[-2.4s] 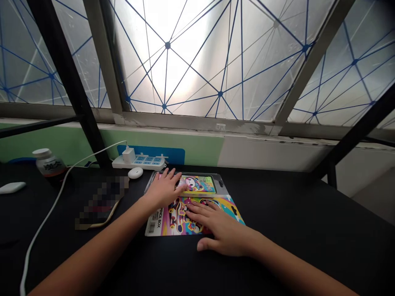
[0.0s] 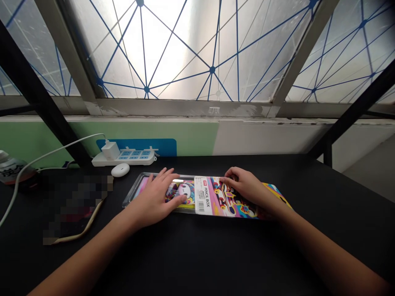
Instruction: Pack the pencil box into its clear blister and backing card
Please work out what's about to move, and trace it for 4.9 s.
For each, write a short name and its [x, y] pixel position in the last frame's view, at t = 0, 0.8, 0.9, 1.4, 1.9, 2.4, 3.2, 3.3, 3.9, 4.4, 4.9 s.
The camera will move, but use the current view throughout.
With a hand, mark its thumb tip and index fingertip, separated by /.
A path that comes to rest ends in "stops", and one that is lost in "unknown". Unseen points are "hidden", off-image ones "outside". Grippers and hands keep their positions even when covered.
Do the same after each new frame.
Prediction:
colorful cartoon pencil box: [178, 194] [183, 198] [169, 199] hidden hidden hidden [189, 188] [190, 188] [197, 185] hidden hidden
clear plastic blister: [176, 194] [183, 198] [168, 199] hidden hidden hidden [191, 190] [192, 190] [201, 185] hidden hidden
printed cartoon backing card: [241, 198] [237, 198] [225, 198] [192, 196] [197, 196] [194, 183] [189, 202] [191, 203] [198, 175] [191, 186] [194, 187]
left hand: [185, 195]/[181, 178] [140, 157]/[157, 160] [135, 157]/[154, 160] [155, 178]/[157, 163] [156, 177]/[155, 161] [148, 159]/[158, 164] [174, 199]/[174, 175] [174, 199]/[175, 174] [178, 195]/[175, 163] [175, 202]/[176, 187] [185, 206]/[177, 172]
right hand: [221, 178]/[226, 182] [219, 190]/[219, 178] [207, 190]/[208, 178] [184, 185]/[188, 175] [216, 183]/[217, 182] [220, 176]/[229, 175] [214, 204]/[208, 187] [212, 198]/[209, 184] [216, 190]/[219, 166] [204, 202]/[198, 188] [208, 214]/[198, 188]

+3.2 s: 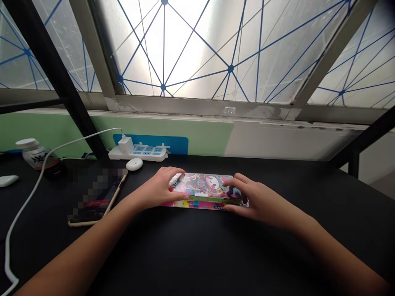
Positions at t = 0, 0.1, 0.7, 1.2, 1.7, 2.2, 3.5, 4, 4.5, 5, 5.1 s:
colorful cartoon pencil box: [202, 187] [204, 187] [212, 185] hidden hidden hidden [179, 178] [195, 183] [197, 181] stops
clear plastic blister: [204, 189] [205, 189] [211, 184] hidden hidden hidden [181, 179] [199, 183] [205, 180] [201, 184] [201, 184]
printed cartoon backing card: [202, 201] [204, 202] [209, 175] [203, 185] [207, 186] [234, 189] [283, 191] [206, 220] [202, 217] stops
left hand: [187, 196]/[187, 173] [187, 197]/[188, 172] [192, 193]/[191, 160] [188, 200]/[189, 184] [198, 204]/[190, 170] [195, 204]/[188, 170] [180, 181]/[182, 169] [193, 184]/[198, 179] [183, 177]/[181, 169] [186, 180]/[183, 169] [186, 180]/[183, 167]
right hand: [228, 205]/[222, 187] [226, 198]/[223, 184] [230, 192]/[234, 167] [217, 202]/[212, 188] [221, 215]/[211, 188] [213, 215]/[204, 181] [258, 189]/[230, 176] [165, 246]/[163, 221] [194, 196]/[197, 200] [212, 187]/[213, 174] [212, 187]/[214, 174]

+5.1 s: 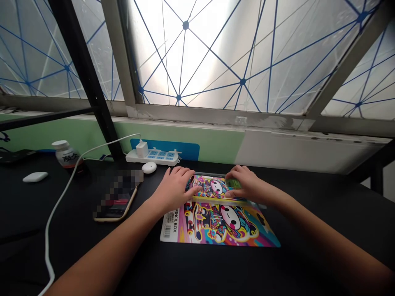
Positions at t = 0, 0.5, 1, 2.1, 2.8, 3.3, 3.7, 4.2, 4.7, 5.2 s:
colorful cartoon pencil box: [211, 188] [224, 189] [223, 231] [229, 234] [214, 226] [221, 238] [222, 230] [228, 204] [210, 184] [213, 185]
printed cartoon backing card: [217, 224] [217, 224] [217, 224] [217, 224] [217, 224] [217, 224] [217, 224] [217, 224] [217, 224] [229, 225]
left hand: [201, 185]/[196, 172] [200, 195]/[202, 184] [187, 253]/[186, 209] [186, 233]/[184, 224] [187, 247]/[178, 194] [180, 236]/[178, 206] [171, 228]/[177, 205] [188, 205]/[180, 178] [191, 188]/[182, 174] [220, 190]/[208, 173]
right hand: [225, 194]/[226, 181] [252, 198]/[250, 186] [257, 262]/[251, 229] [264, 225]/[258, 212] [217, 211]/[219, 209] outside/[256, 251] [273, 236]/[261, 213] [269, 226]/[267, 191] [239, 194]/[233, 181] [222, 261]/[204, 218]

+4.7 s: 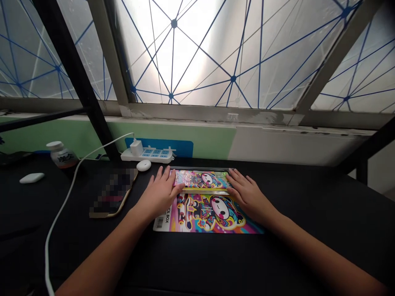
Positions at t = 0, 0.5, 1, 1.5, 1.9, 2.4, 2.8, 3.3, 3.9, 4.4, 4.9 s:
colorful cartoon pencil box: [201, 180] [204, 180] [187, 176] [182, 184] [184, 187] [185, 186] [199, 193] [205, 194] hidden hidden [210, 182]
clear plastic blister: [202, 178] [206, 181] [189, 176] [181, 183] [184, 187] [187, 187] [201, 192] [204, 193] hidden hidden [213, 182]
printed cartoon backing card: [207, 213] [212, 215] [217, 225] [248, 200] [254, 199] [266, 199] [255, 202] [263, 204] [205, 193] [209, 189] [217, 188]
left hand: [183, 184]/[175, 171] [210, 185]/[200, 170] [192, 181]/[186, 167] [190, 183]/[187, 178] [192, 187]/[187, 177] [192, 187]/[188, 176] [210, 196]/[208, 180] [171, 158]/[182, 160] [173, 160]/[181, 161] [192, 183]/[188, 170] [194, 190]/[190, 181]
right hand: [229, 188]/[224, 176] [209, 249]/[194, 211] [219, 205]/[222, 203] [241, 185]/[250, 192] [236, 184]/[238, 185] [245, 184]/[250, 186] [236, 186]/[241, 189] [247, 196]/[246, 188] [183, 185]/[187, 170] [235, 187]/[240, 178] [240, 195]/[233, 186]

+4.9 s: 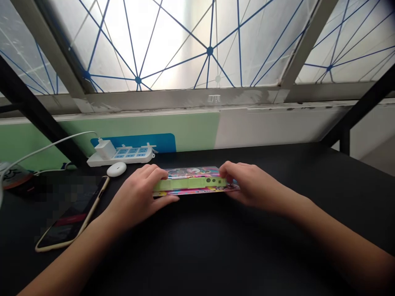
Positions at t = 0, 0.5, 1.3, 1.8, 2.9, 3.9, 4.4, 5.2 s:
colorful cartoon pencil box: [191, 179] [194, 190] [191, 188] hidden [173, 183] [169, 179] [175, 176] [179, 176]
clear plastic blister: [193, 181] [193, 193] [188, 190] hidden [172, 185] [164, 181] [173, 178] [179, 178]
printed cartoon backing card: [194, 190] [195, 205] [190, 178] [198, 184] [242, 178] [208, 234] [174, 219] [175, 216]
left hand: [172, 193]/[167, 182] [177, 205]/[177, 173] [171, 195]/[172, 184] [184, 205]/[177, 172] [174, 191]/[170, 171] [166, 170]/[172, 157] [167, 185]/[167, 170] [168, 183]/[170, 169]
right hand: [227, 190]/[219, 180] [221, 198]/[211, 172] [219, 189]/[209, 182] [199, 216]/[185, 187] [208, 207]/[199, 176] [166, 272]/[150, 253] [145, 251]/[133, 232] [163, 208]/[168, 210]

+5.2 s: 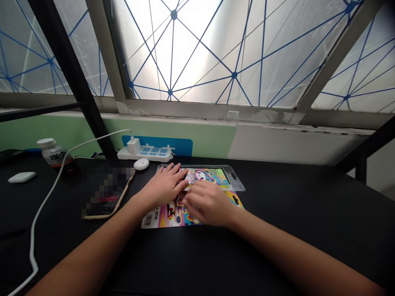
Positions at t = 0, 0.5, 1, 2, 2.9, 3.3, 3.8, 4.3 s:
colorful cartoon pencil box: [197, 177] [196, 179] [200, 170] [215, 224] [215, 218] [205, 216] [205, 212] [209, 225]
left hand: [188, 181]/[189, 170] [190, 182]/[188, 169] [179, 177]/[180, 164] [180, 244]/[171, 197] [174, 225]/[173, 210] [172, 217]/[167, 199] [176, 230]/[163, 189] [168, 219]/[166, 197]
right hand: [186, 200]/[187, 204] [209, 186]/[210, 172] [217, 177]/[220, 171] [245, 228]/[237, 207] [254, 211]/[248, 205] [220, 212]/[221, 201] [197, 201]/[202, 198] [241, 280]/[227, 247]

